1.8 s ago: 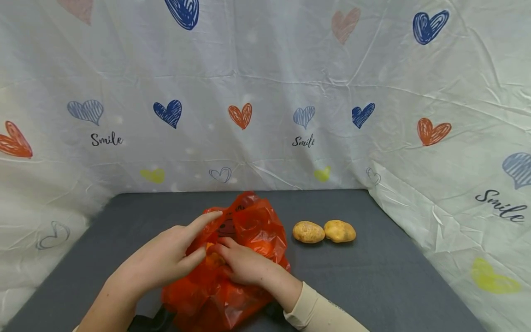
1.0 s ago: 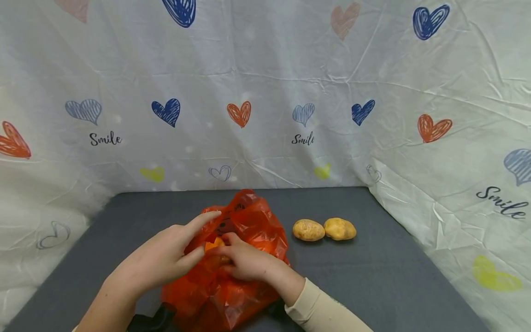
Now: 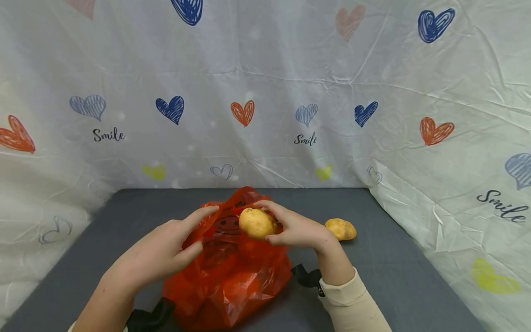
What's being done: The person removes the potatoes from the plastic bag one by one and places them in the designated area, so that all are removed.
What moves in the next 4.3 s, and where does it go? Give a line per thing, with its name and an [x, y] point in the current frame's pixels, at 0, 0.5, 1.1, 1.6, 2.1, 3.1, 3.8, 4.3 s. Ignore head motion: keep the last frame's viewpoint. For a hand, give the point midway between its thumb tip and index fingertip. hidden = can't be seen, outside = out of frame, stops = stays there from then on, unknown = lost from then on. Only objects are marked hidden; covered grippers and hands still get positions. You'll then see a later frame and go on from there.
yellow potato: [258, 222] [288, 227] [311, 242] [311, 248] [312, 251] stops
right hand: [256, 224] [289, 229] [314, 244] [309, 248] [311, 251] [309, 247] [249, 218] [283, 229]

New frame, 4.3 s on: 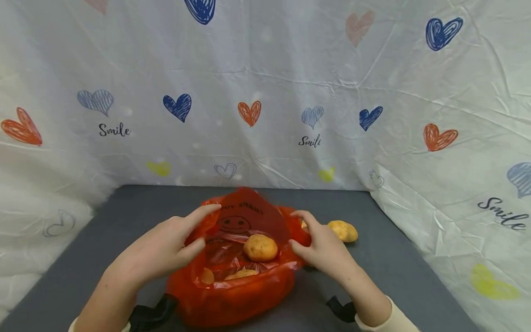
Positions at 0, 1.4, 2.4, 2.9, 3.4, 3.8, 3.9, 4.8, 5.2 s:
yellow potato with dark patches: [261, 247] [261, 247] [259, 246] [260, 241] [274, 232] [310, 224] [316, 224] [354, 240] [353, 250]
left hand: [211, 226] [221, 233] [218, 231] [216, 229] [215, 228] stops
right hand: [287, 230] [263, 228] [261, 246] [263, 240] [281, 232] [316, 226] [322, 225] [360, 239] [360, 249]

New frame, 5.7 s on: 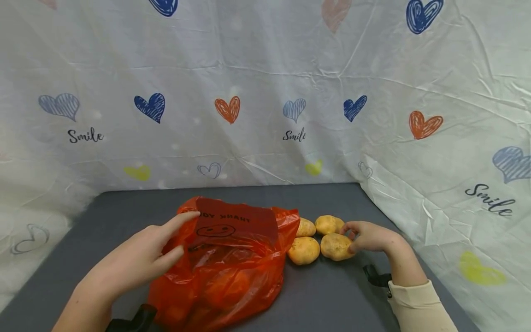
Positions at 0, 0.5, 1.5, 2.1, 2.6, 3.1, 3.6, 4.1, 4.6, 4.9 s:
large speckled yellow potato: hidden hidden hidden hidden hidden [230, 283] [227, 290] [229, 289] [239, 247] [265, 227]
left hand: [191, 232] [192, 232] [191, 233] [188, 235] [192, 241] [198, 245] [198, 245] [197, 243] [186, 229] [172, 220]
right hand: [344, 245] [344, 247] [336, 223] [276, 230] [240, 238] [240, 270] [240, 293] [234, 288] [250, 250] [275, 232]

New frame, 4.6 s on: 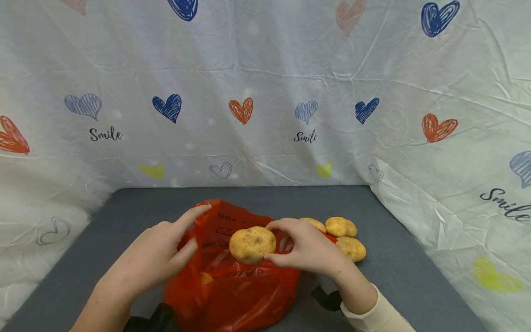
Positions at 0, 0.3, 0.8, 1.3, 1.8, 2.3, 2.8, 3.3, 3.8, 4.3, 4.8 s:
red plastic bag: [232, 270] [232, 266] [231, 261] stops
large speckled yellow potato: [252, 244] [278, 225] [304, 221] [328, 237] [335, 275] [355, 304] [338, 294] [325, 284] [321, 279] stops
left hand: [202, 225] [189, 216] [169, 207] [156, 202] [162, 203] [165, 205] [168, 205] [168, 206] [170, 206] [173, 208] [173, 209]
right hand: [263, 248] [288, 231] [317, 228] [341, 239] [332, 260] [333, 277] [343, 295] [330, 286] [326, 281] [324, 278] [333, 240]

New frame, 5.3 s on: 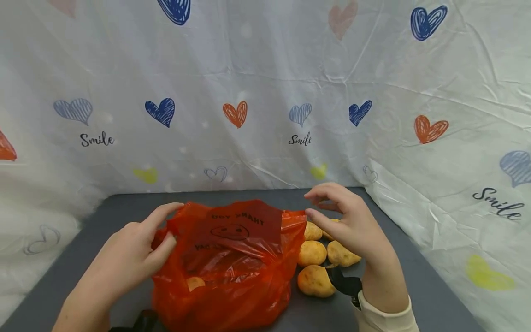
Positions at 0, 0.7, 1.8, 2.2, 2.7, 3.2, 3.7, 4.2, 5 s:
large yellow potato: [195, 285] [195, 285] hidden hidden hidden hidden [211, 284] [211, 291] [217, 287]
left hand: [176, 221] [191, 231] [203, 250] [203, 253] [204, 254] [203, 253] [200, 250] [199, 249] [195, 244]
right hand: [304, 210] [236, 249] [205, 301] [194, 316] [197, 320] [195, 324] [212, 312] [215, 299] [222, 288]

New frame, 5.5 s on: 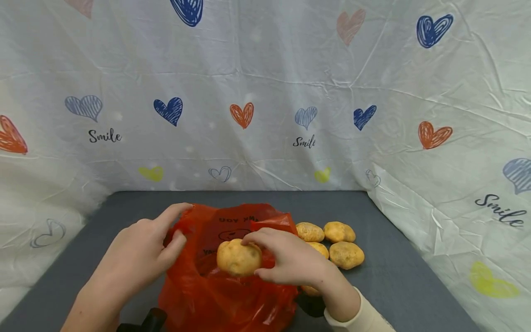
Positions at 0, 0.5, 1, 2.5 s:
large yellow potato: [239, 257] [265, 252] [290, 254] [360, 276]
left hand: [184, 222] [170, 213] [173, 214] [170, 211]
right hand: [247, 260] [272, 250] [295, 254] [369, 275]

